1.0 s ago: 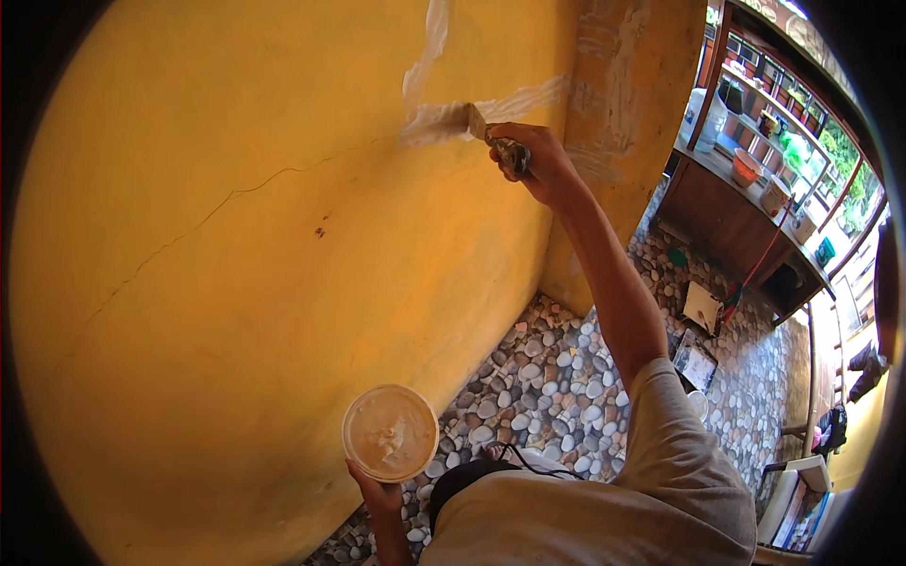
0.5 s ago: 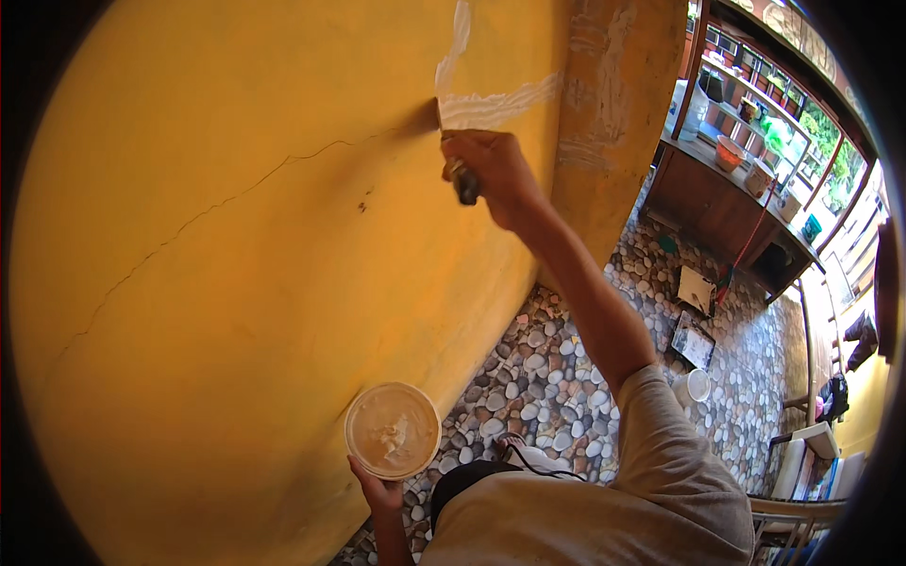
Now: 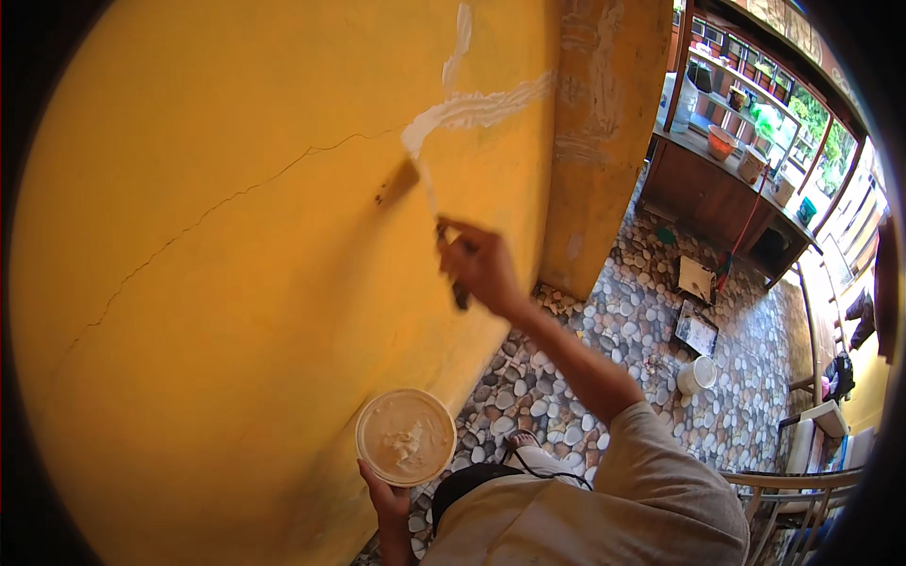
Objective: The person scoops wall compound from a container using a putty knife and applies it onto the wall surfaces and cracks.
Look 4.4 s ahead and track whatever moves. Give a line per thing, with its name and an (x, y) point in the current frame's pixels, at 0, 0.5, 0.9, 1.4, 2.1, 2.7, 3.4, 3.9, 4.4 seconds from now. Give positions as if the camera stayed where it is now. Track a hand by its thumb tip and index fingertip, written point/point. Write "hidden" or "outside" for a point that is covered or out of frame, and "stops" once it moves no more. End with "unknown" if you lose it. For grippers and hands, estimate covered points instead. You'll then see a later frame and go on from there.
putty knife with dark handle: (440, 231) (522, 119) (490, 130) (450, 155) (420, 198) (468, 146) (408, 223) (450, 193) (436, 229)
left hand: (409, 474)/(360, 456) (418, 467)/(368, 453) (389, 465)/(379, 450) (360, 462)/(377, 443) (398, 476)/(364, 459) (363, 470)/(377, 449) (392, 476)/(366, 456) (362, 478)/(379, 454) (372, 478)/(382, 454)
right hand: (443, 238)/(440, 220) (521, 109)/(520, 119) (495, 119)/(494, 131) (449, 139)/(443, 151) (414, 225)/(418, 194) (469, 136)/(468, 151) (418, 251)/(408, 222) (448, 217)/(451, 184) (441, 247)/(441, 216)

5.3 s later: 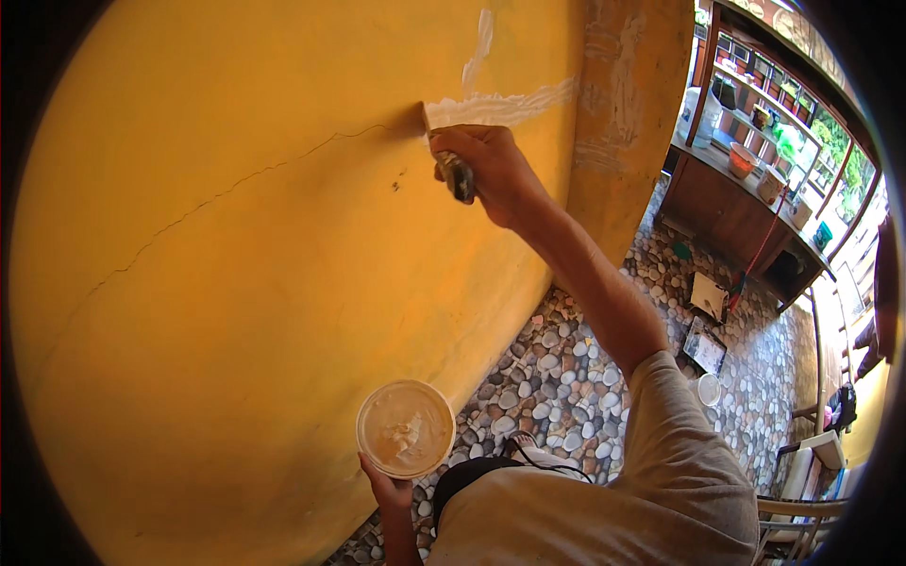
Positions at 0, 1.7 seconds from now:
putty knife with dark handle: (443, 153) (445, 399)
left hand: (359, 455)/(377, 435) (376, 471)/(372, 455)
right hand: (437, 141)/(436, 159) (478, 395)/(455, 391)

